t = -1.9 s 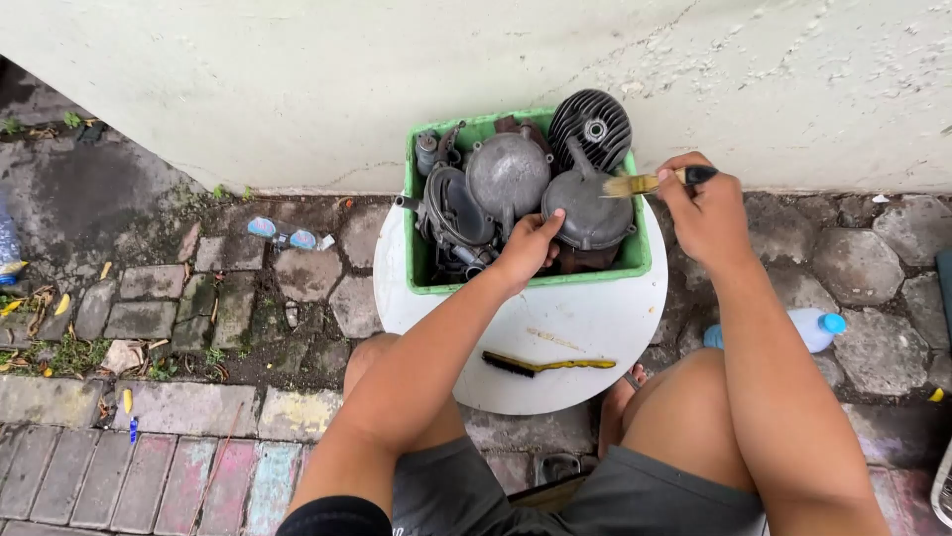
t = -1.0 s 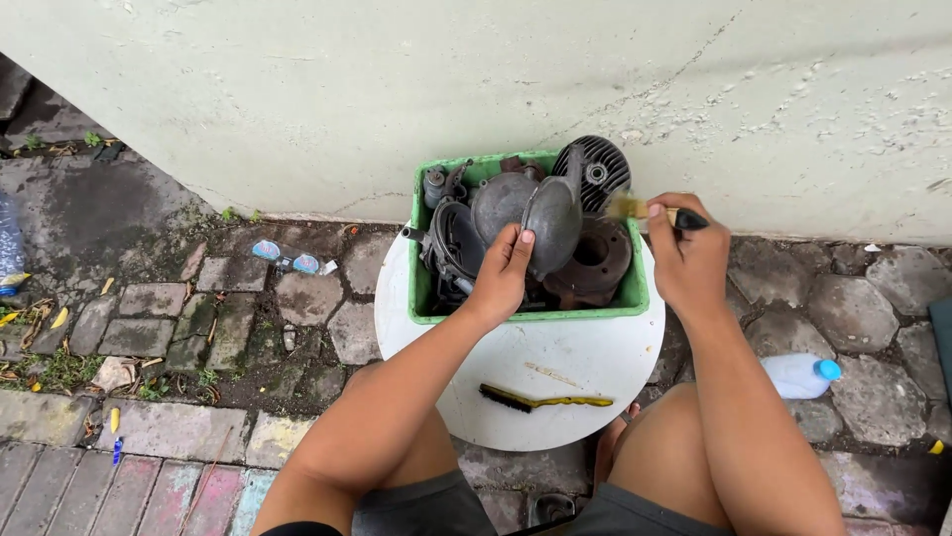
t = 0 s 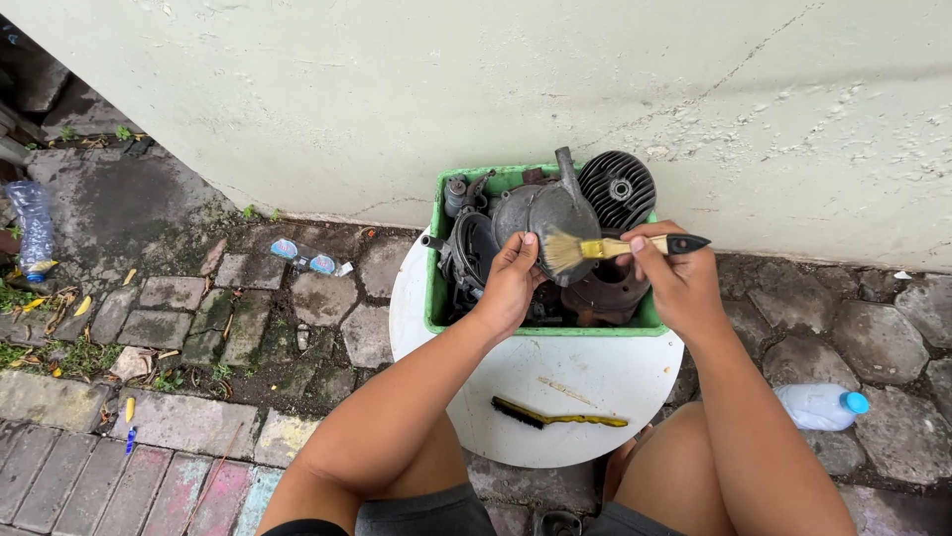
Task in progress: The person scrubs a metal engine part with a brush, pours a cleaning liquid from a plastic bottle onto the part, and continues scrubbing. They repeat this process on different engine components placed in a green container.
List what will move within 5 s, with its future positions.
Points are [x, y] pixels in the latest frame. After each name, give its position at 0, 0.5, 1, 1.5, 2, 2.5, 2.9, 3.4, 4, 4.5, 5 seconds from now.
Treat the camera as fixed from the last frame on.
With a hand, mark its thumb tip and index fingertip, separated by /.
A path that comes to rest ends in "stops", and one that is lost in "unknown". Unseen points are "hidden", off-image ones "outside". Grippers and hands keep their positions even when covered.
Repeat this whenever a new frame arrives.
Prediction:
round gray metal engine cover with spout: [562, 232] [548, 227] [552, 252] [556, 256] [545, 243] [531, 230] [535, 237] [542, 237] [541, 228] [529, 229] [550, 262]
wooden paintbrush with black handle tip: [625, 247] [650, 236] [677, 228] [691, 232] [682, 241] [640, 259] [649, 252] [632, 260] [653, 254] [639, 261] [647, 258]
left hand: [529, 239]/[542, 251] [504, 234]/[521, 228] [503, 230]/[524, 228] [504, 223]/[521, 250] [482, 218]/[499, 245] [468, 222]/[495, 237] [476, 229]/[504, 236] [507, 240]/[526, 250] [499, 227]/[518, 219] [469, 221]/[498, 220] [511, 241]/[534, 267]
right hand: [636, 240]/[622, 241] [663, 228]/[647, 229] [690, 219]/[672, 219] [713, 223]/[695, 223] [706, 232]/[687, 229] [653, 248]/[637, 249] [656, 247]/[641, 247] [643, 252]/[629, 252] [658, 246]/[643, 249] stops

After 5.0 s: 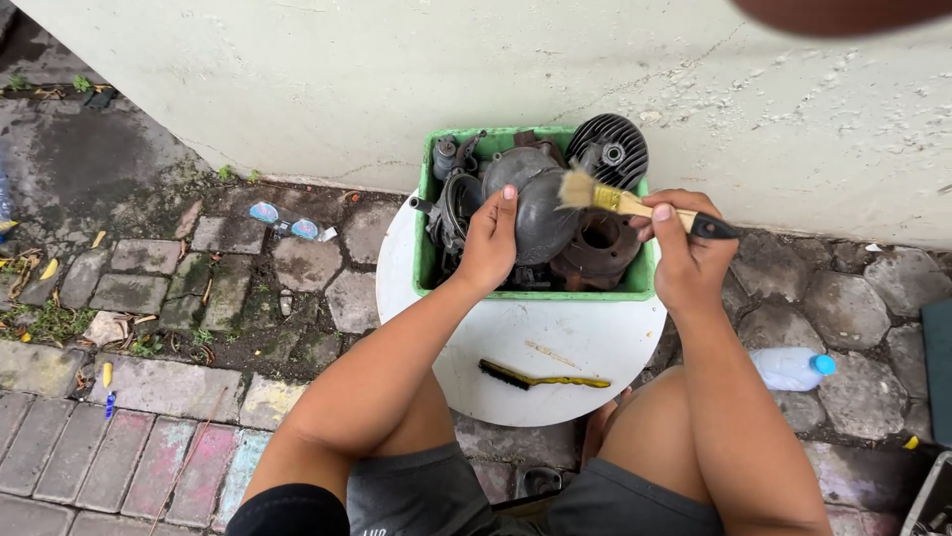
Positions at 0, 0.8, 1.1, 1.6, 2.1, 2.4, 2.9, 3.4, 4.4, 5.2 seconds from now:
round gray metal engine cover with spout: [544, 216] [557, 233] [549, 216] [530, 202] [530, 202] [530, 204] [511, 181] [512, 181] [527, 188] [526, 192]
wooden paintbrush with black handle tip: [644, 210] [649, 204] [620, 221] [635, 208] [664, 197] [675, 191] [653, 198] [637, 201] [631, 206] [634, 220]
left hand: [505, 193]/[528, 221] [534, 206]/[535, 240] [516, 184]/[543, 210] [501, 172]/[498, 173] [477, 171]/[509, 192] [484, 163]/[505, 194] [444, 162]/[481, 179] [446, 168]/[480, 172] [484, 178]/[502, 194] [497, 170]/[522, 177]
right hand: [653, 204]/[635, 202] [664, 196]/[648, 199] [632, 210]/[620, 210] [651, 195]/[638, 197] [687, 188]/[669, 189] [701, 181]/[684, 182] [675, 190]/[657, 190] [651, 192]/[634, 192] [651, 205]/[633, 201] [642, 213]/[625, 214]

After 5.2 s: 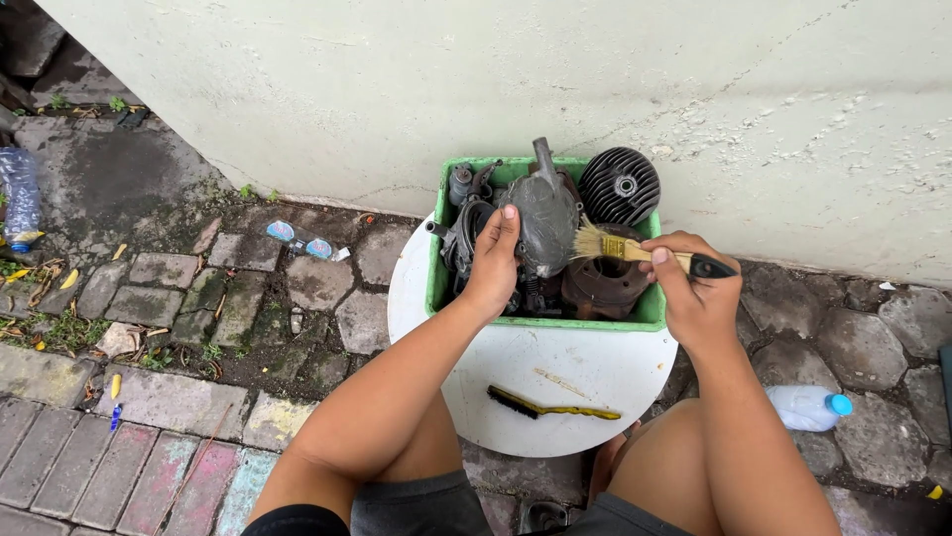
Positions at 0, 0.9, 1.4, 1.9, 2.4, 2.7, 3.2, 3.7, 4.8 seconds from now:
round gray metal engine cover with spout: [540, 223] [567, 255] [552, 238] [582, 258] [576, 272] [576, 278] [562, 270] stops
wooden paintbrush with black handle tip: [649, 255] [677, 228] [609, 260] stops
plastic soap bottle with blue cap: [799, 406] [799, 406] [799, 406] [799, 406] [814, 409] [823, 410] [865, 417] outside [548, 223]
left hand: [518, 204]/[540, 211] [549, 237]/[548, 271] [523, 220]/[535, 251] [555, 246]/[575, 248] [582, 276]/[548, 257] [588, 294]/[553, 266] [779, 367]/[767, 322] [710, 284]/[709, 308] [408, 270]/[423, 256]
right hand: [659, 249]/[642, 250] [699, 224]/[682, 222] [622, 305]/[607, 269] [898, 362]/outside [785, 398]/[854, 404] [791, 394]/[861, 404] [822, 406]/[874, 407] outside [606, 178]/[705, 145]

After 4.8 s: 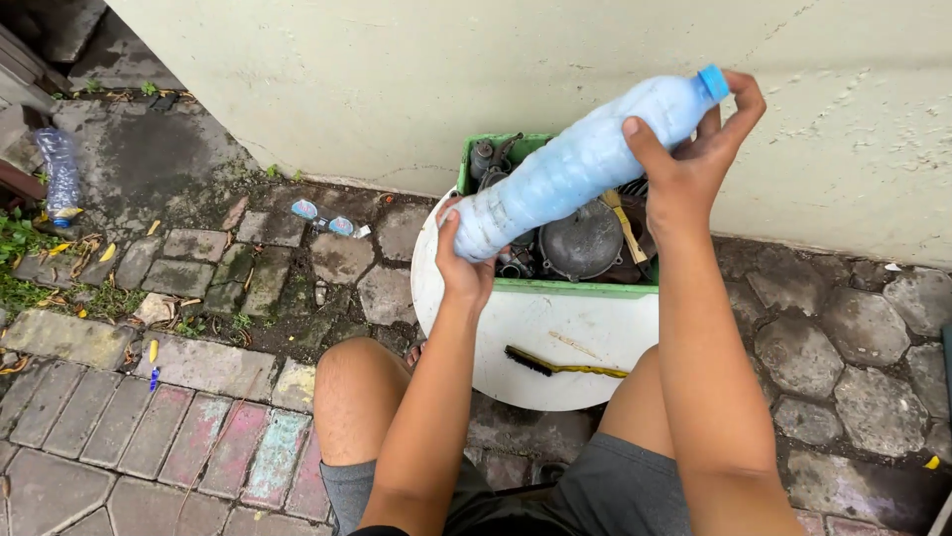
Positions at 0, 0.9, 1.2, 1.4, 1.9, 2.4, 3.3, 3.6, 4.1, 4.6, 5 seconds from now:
plastic soap bottle with blue cap: [580, 164] [542, 186] [561, 238] [564, 293] [559, 329] [543, 330] [557, 297] [544, 282] [581, 275] [593, 285] [579, 274]
left hand: [454, 213]/[464, 204] [490, 227]/[531, 206] [530, 275]/[482, 291] [555, 373]/[561, 278] [573, 354]/[559, 319] [568, 334]/[553, 315] [599, 283]/[580, 284] [612, 267]/[590, 270] [614, 253]/[596, 261] [625, 263]/[608, 272] [601, 243]/[587, 258]
right hand: [633, 119]/[716, 86] [584, 162]/[683, 120] [570, 246]/[624, 150] [567, 285]/[611, 209] [561, 319]/[582, 278] [541, 297]/[555, 285] [543, 243]/[557, 249] [518, 226]/[535, 231] [562, 214]/[581, 223] [564, 234]/[584, 235] [543, 222]/[561, 220]

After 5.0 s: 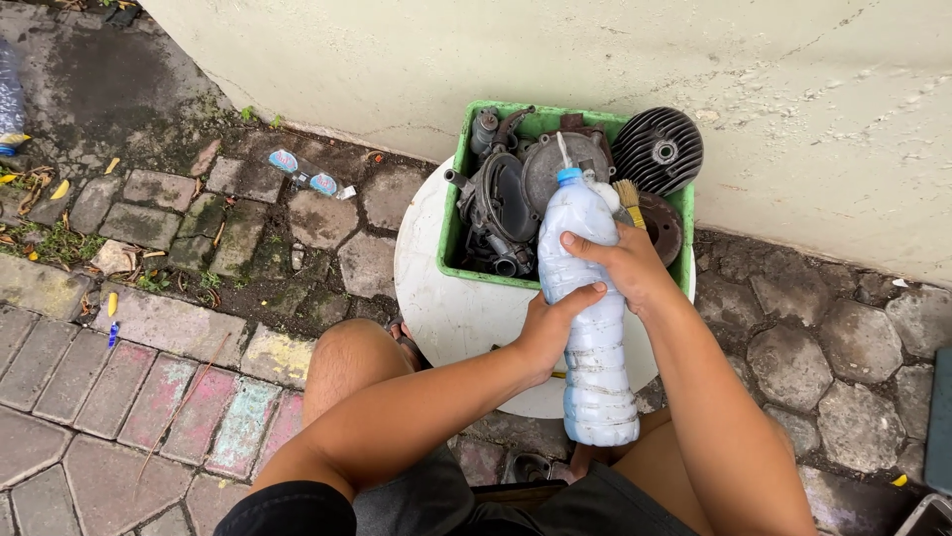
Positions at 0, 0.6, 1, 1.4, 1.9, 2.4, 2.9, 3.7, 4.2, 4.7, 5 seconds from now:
round gray metal engine cover with spout: [607, 213] [607, 213] [607, 213] [607, 213] [607, 213] [607, 213] [607, 213] [607, 213] [607, 213] [617, 246] [612, 248]
plastic soap bottle with blue cap: [588, 308] [596, 356] [587, 345] [612, 400] [612, 406] [630, 383] [609, 399] [641, 385] [665, 375] [900, 353] [801, 363]
left hand: [620, 280]/[598, 285] [627, 329]/[606, 327] [625, 326]/[600, 316] [654, 382]/[630, 370] [656, 396]/[629, 379] [667, 363]/[643, 352] [654, 383]/[630, 373] [676, 367]/[648, 358] [701, 393]/[662, 346] [640, 255]/[615, 239] [621, 252]/[570, 209]
right hand: [552, 240]/[571, 233] [555, 287]/[576, 277] [558, 270]/[578, 263] [589, 323]/[607, 320] [581, 333]/[598, 322] [597, 312]/[614, 301] [577, 326]/[595, 317] [604, 319]/[619, 306] [646, 332]/[665, 307] [877, 339]/[947, 306] [778, 343]/[828, 351]

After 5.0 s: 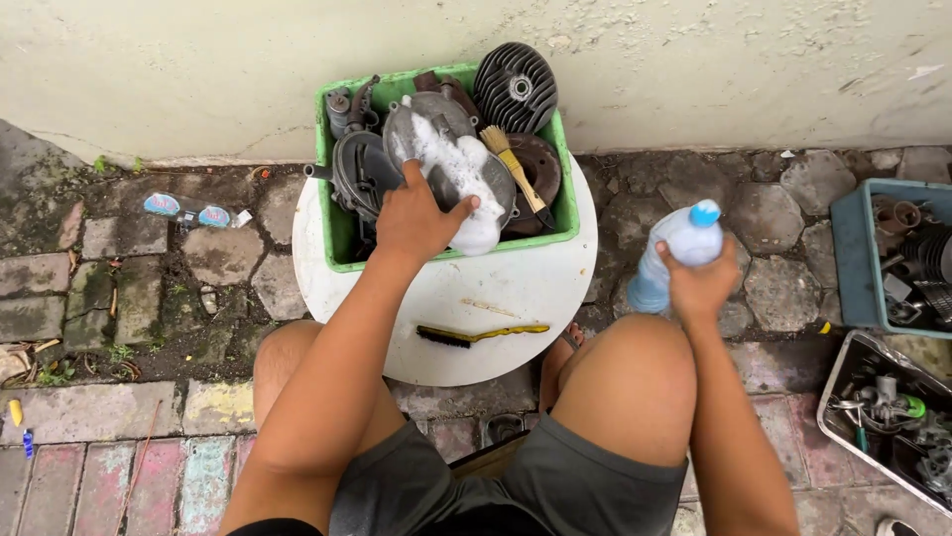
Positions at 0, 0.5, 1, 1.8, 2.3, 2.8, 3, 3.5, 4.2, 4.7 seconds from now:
round gray metal engine cover with spout: [473, 199] [467, 197] [457, 195] [400, 164] [367, 144] [401, 155] [408, 165] [419, 200] [401, 186] [381, 175]
wooden paintbrush with black handle tip: [519, 177] [519, 177] [519, 177] [514, 180] [539, 125] [470, 139] [447, 190] [492, 174] [491, 170] [441, 233]
plastic soap bottle with blue cap: [677, 256] [615, 272] [617, 267] [549, 258] stops
left hand: [472, 201]/[415, 172] [480, 190]/[416, 179] [458, 182]/[427, 178] [338, 138]/[347, 146] [303, 127]/[315, 140] [345, 131]/[350, 148] [348, 148]/[347, 167] [378, 182]/[373, 194] [352, 176]/[352, 189] [336, 176]/[336, 189]
right hand: [658, 244]/[701, 237] [590, 276]/[625, 272] [593, 264]/[646, 251] [508, 207]/[532, 195] [542, 107]/[545, 104] [464, 138]/[445, 122] [425, 184]/[422, 171] [467, 153]/[474, 172] [465, 156]/[466, 181] [420, 246]/[426, 247]

